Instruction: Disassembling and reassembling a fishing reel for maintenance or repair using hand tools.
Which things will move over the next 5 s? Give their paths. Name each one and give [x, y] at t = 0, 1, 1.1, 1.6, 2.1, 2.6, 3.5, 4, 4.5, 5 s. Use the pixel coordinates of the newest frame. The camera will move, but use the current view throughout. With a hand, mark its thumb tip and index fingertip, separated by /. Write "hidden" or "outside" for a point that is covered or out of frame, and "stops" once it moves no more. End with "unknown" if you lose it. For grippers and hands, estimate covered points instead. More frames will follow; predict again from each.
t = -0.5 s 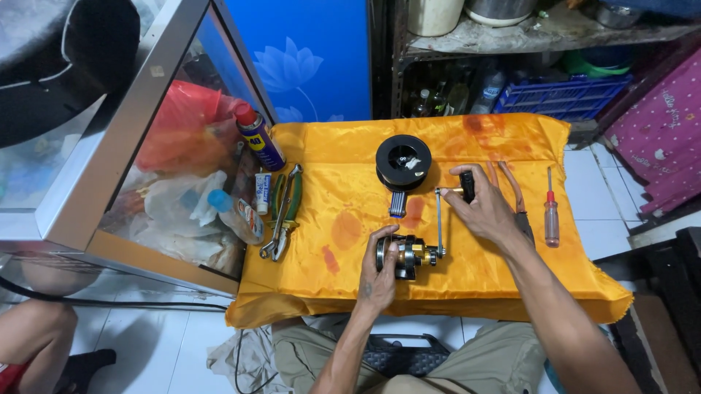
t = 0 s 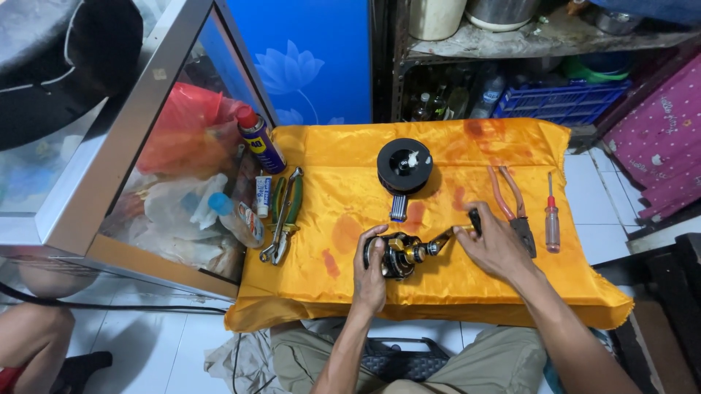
black and gold fishing reel: [402, 254] [409, 260] [409, 260] [400, 256] [409, 260] [411, 261] [416, 263] [411, 258] stops
left hand: [378, 239]/[386, 226] [394, 244]/[402, 231] [392, 243]/[399, 230] [381, 241]/[389, 233] [389, 242]/[398, 231] [397, 250]/[400, 230] [436, 295]/[411, 238] [426, 279]/[403, 244] [427, 275]/[399, 236] [425, 272]/[401, 250]
right hand: [459, 237]/[465, 215] [442, 215]/[445, 185] [443, 205]/[450, 177] [467, 281]/[471, 267] [432, 294]/[432, 272] [440, 205]/[447, 182] [448, 206]/[453, 184] [462, 238]/[462, 212] [455, 324]/[451, 295] [413, 246]/[414, 213]

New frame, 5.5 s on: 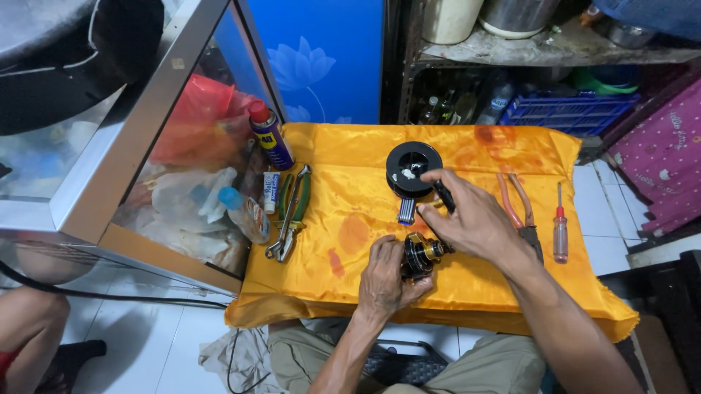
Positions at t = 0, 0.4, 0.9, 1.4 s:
right hand: [428, 214]/[422, 180] [432, 195]/[433, 166] [470, 231]/[474, 204] [486, 265]/[482, 242]

